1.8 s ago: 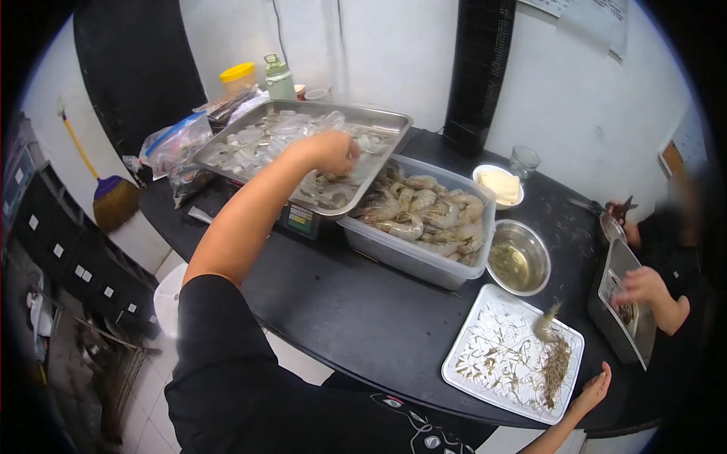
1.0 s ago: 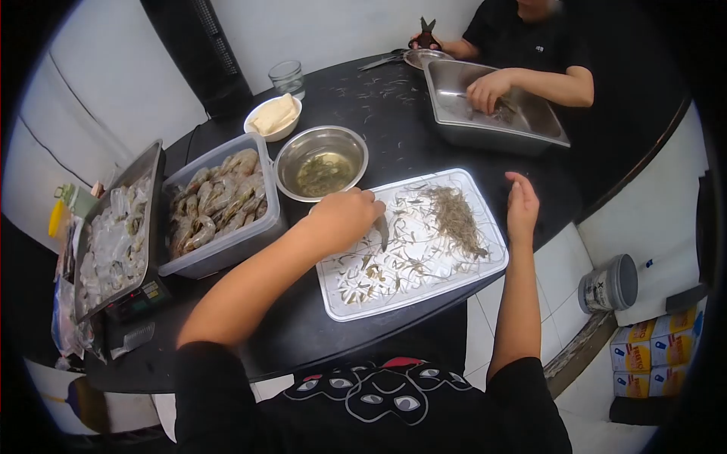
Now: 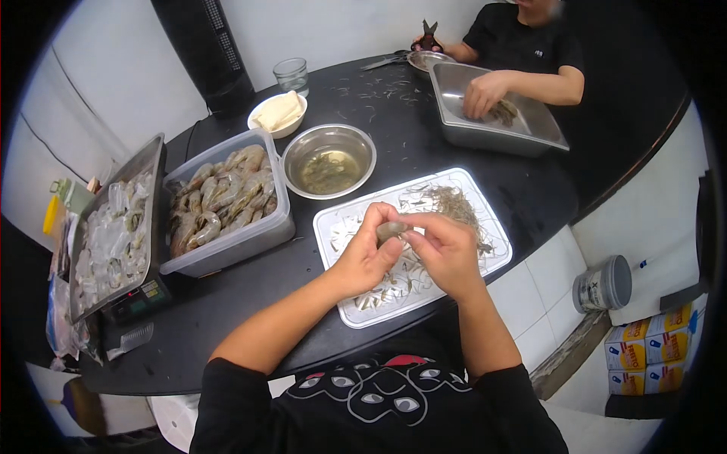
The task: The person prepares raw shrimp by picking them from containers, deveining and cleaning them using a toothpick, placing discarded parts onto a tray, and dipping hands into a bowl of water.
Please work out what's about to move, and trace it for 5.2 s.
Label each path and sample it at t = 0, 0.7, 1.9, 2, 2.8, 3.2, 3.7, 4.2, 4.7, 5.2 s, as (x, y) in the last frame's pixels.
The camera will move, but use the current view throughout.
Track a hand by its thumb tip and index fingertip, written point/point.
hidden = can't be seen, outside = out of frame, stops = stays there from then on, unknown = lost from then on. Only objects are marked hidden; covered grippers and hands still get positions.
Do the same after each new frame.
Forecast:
grey raw shrimp: (391, 230) (371, 230) (371, 231) (371, 229) (371, 223) (371, 220) (371, 221) (373, 222) (370, 222) hidden
wooden toothpick: hidden hidden hidden hidden hidden hidden hidden (384, 199) (405, 167) (397, 145)
left hand: (399, 234)/(403, 222) (349, 211)/(384, 227) (357, 224)/(375, 227) (358, 219)/(374, 226) (361, 207)/(379, 222) (356, 208)/(377, 221) (355, 207)/(381, 219) (356, 210)/(379, 222) (352, 211)/(379, 220) (306, 151)/(315, 163)
right hand: (407, 237)/(406, 222) (410, 251)/(392, 227) (393, 254)/(381, 220) (391, 250)/(381, 216) (383, 226)/(377, 207) (381, 220)/(374, 207) (387, 217)/(377, 206) (398, 208)/(388, 198) (421, 176)/(411, 167) (411, 148)/(402, 143)

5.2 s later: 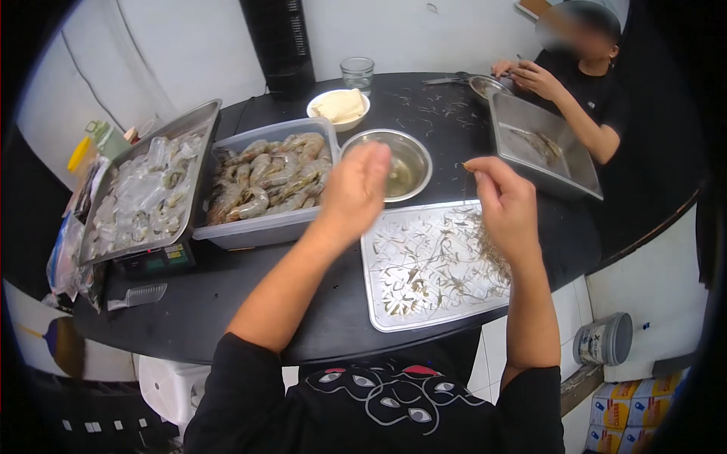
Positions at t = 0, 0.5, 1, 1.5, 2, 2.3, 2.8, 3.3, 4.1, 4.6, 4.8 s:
left hand: (384, 152)/(385, 164) (252, 126)/(247, 117) (246, 124)/(247, 116) (252, 135)/(255, 126) (258, 135)/(259, 124) (256, 136)/(258, 125) (255, 155)/(263, 151) (265, 157)/(269, 148) (288, 147)/(289, 138) (285, 161)/(284, 141) (277, 162)/(266, 150)
right hand: (479, 172)/(472, 166) (397, 144)/(391, 143) (401, 144)/(402, 146) (402, 146)/(393, 145) (403, 147)/(402, 145) (398, 148)/(397, 149) (433, 169)/(419, 160) (517, 219)/(509, 209) (542, 231)/(536, 223) stops

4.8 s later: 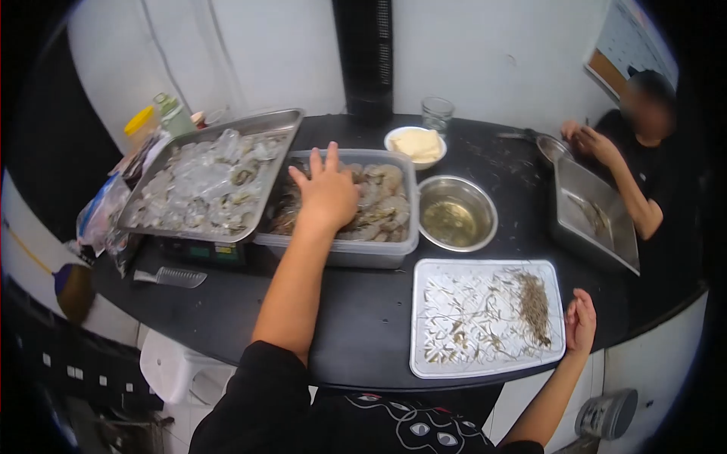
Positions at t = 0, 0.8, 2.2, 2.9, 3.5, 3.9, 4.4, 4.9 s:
left hand: (354, 188)/(344, 173) (355, 186)/(345, 172) (328, 148)/(344, 191) (462, 200)/(447, 193) (459, 195)/(455, 192) (453, 205)/(450, 192) (467, 216)/(477, 211) (466, 295)/(481, 278)

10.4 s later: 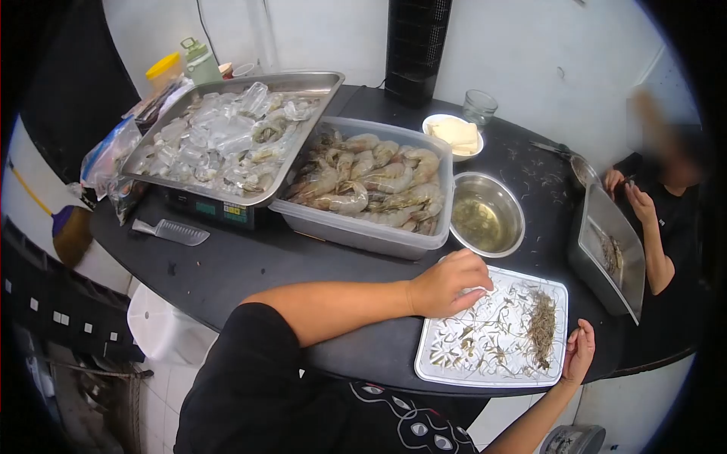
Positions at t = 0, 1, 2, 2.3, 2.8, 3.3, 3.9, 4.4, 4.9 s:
dark grey raw shrimp: hidden hidden hidden hidden (533, 312) (523, 315) (532, 325) (539, 338) (548, 332)
left hand: (479, 294)/(488, 289) (475, 295)/(484, 289) (480, 294)/(491, 291) (480, 293)/(490, 291) (486, 298)/(500, 296) (501, 305)/(508, 296) (514, 326)/(519, 311) (532, 342)/(526, 344) (541, 340)/(525, 346)
right hand: (582, 331)/(581, 320) (581, 330)/(579, 321) (578, 331)/(576, 322) (579, 330)/(577, 322) (582, 330)/(581, 320) (581, 330)/(580, 320) (568, 349)/(567, 337) (539, 344)/(544, 333) (556, 348)/(562, 327)

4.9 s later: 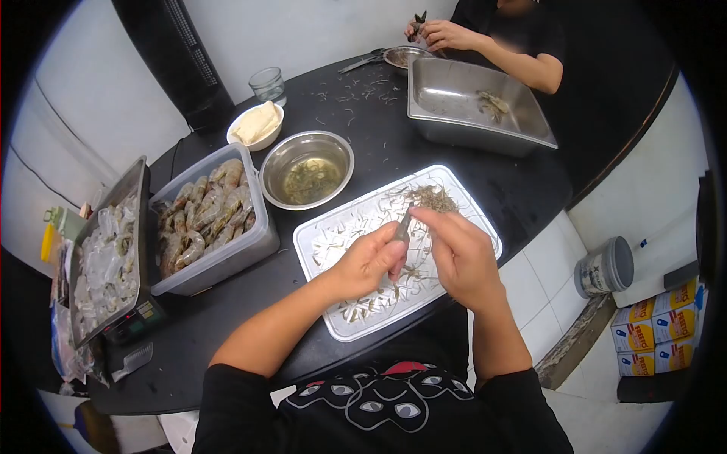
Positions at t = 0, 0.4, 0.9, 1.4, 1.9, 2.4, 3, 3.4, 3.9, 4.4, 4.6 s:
dark grey raw shrimp: (402, 230) (389, 248) (386, 245) (381, 247) (377, 242) (380, 253) (375, 255) (376, 254) (374, 245) (371, 241) (369, 240)
wooden toothpick: (418, 232) (408, 233) (408, 241) (409, 250) (408, 247) hidden hidden hidden hidden hidden hidden
left hand: (400, 244)/(407, 254) (412, 266)/(400, 234) (405, 252)/(408, 236) (355, 233)/(403, 238) (380, 236)/(411, 235) (350, 252)/(401, 246) (355, 246)/(390, 249) (358, 241)/(390, 249) (356, 233)/(386, 240) (352, 230)/(384, 232) (348, 230)/(385, 232)
right hand: (435, 236)/(419, 213) (417, 238)/(411, 228) (430, 250)/(411, 228) (414, 260)/(406, 235) (398, 253)/(401, 246) (423, 267)/(405, 243) (413, 273)/(395, 249) (411, 265)/(392, 243) (397, 253)/(384, 226) (386, 239)/(376, 219) (389, 234)/(376, 218)

